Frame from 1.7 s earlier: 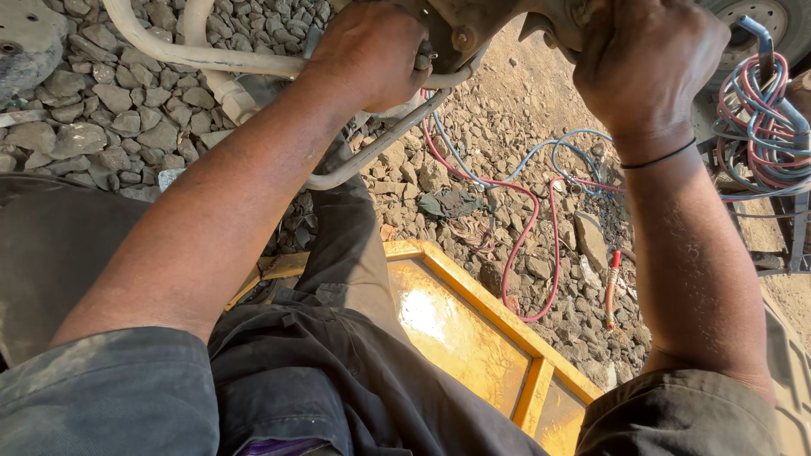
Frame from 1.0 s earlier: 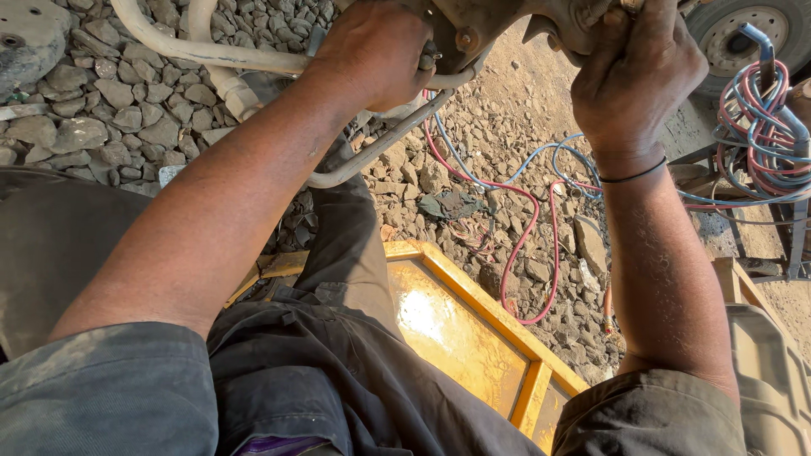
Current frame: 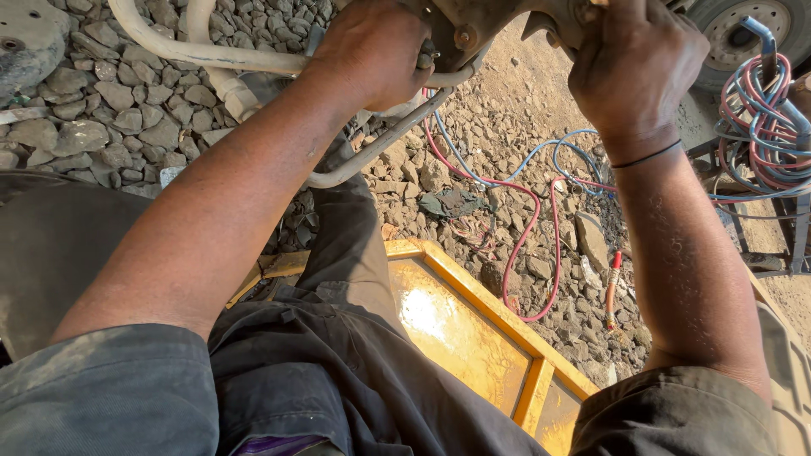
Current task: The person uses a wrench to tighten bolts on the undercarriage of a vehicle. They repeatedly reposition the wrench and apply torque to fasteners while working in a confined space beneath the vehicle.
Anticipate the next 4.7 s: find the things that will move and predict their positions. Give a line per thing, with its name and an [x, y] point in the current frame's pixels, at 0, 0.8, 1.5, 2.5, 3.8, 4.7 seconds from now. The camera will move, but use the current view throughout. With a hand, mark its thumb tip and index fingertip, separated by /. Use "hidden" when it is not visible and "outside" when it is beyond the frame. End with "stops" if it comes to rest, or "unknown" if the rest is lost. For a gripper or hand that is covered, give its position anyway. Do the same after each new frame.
right hand: [613, 14]/outside outside/[629, 7] [618, 5]/[619, 7] [639, 6]/[634, 17] [603, 5]/[613, 6] [634, 7]/[629, 13]

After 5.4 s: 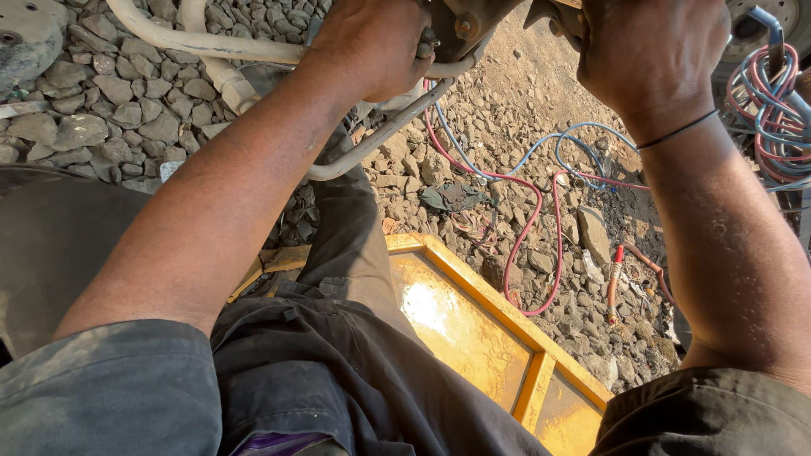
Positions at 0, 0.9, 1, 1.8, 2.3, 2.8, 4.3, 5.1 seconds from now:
silver open-end wrench: [569, 4] hidden hidden hidden hidden hidden [341, 233] [347, 228]
slim metal spanner: [424, 49] [423, 49] [425, 49] [422, 49] [421, 49] [421, 49] outside outside
left hand: [426, 58]/[413, 40] [423, 57]/[410, 42] [425, 57]/[411, 39] [422, 60]/[409, 42] [424, 57]/[411, 39] [424, 60]/[412, 42] outside outside
right hand: [618, 4]/[614, 7] outside outside/[623, 0] [605, 6]/[600, 7] [627, 1]/[627, 3] outside [337, 243]/[336, 244] [344, 242]/[340, 243]

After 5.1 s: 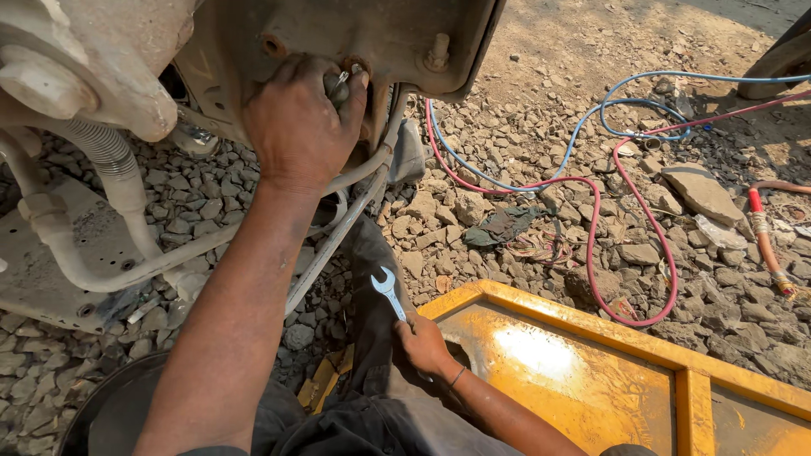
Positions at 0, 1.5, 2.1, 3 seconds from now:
slim metal spanner: [304, 114] [254, 114] [281, 128] [272, 117]
left hand: [362, 80]/[334, 78] [329, 85]/[323, 82] [342, 81]/[316, 85] [342, 86]/[325, 75]

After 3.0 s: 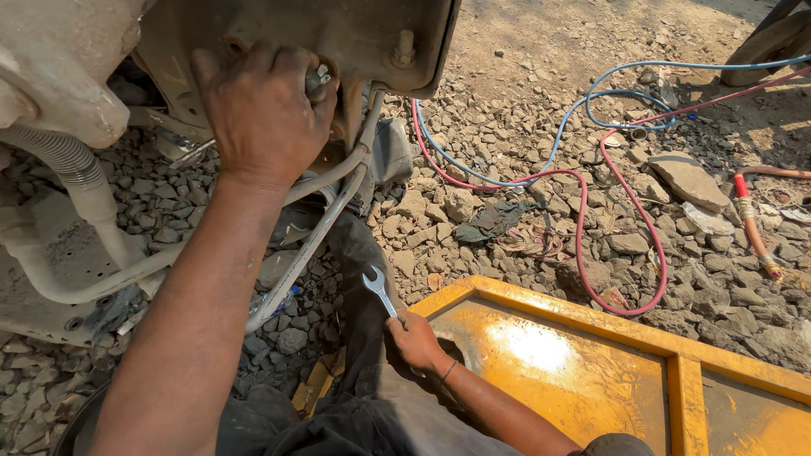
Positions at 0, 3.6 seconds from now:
silver open-end wrench: [392, 310] [390, 330]
left hand: [317, 87]/[299, 76] [358, 79]/[341, 94]
right hand: [390, 320]/[390, 324] [396, 348]/[403, 341]

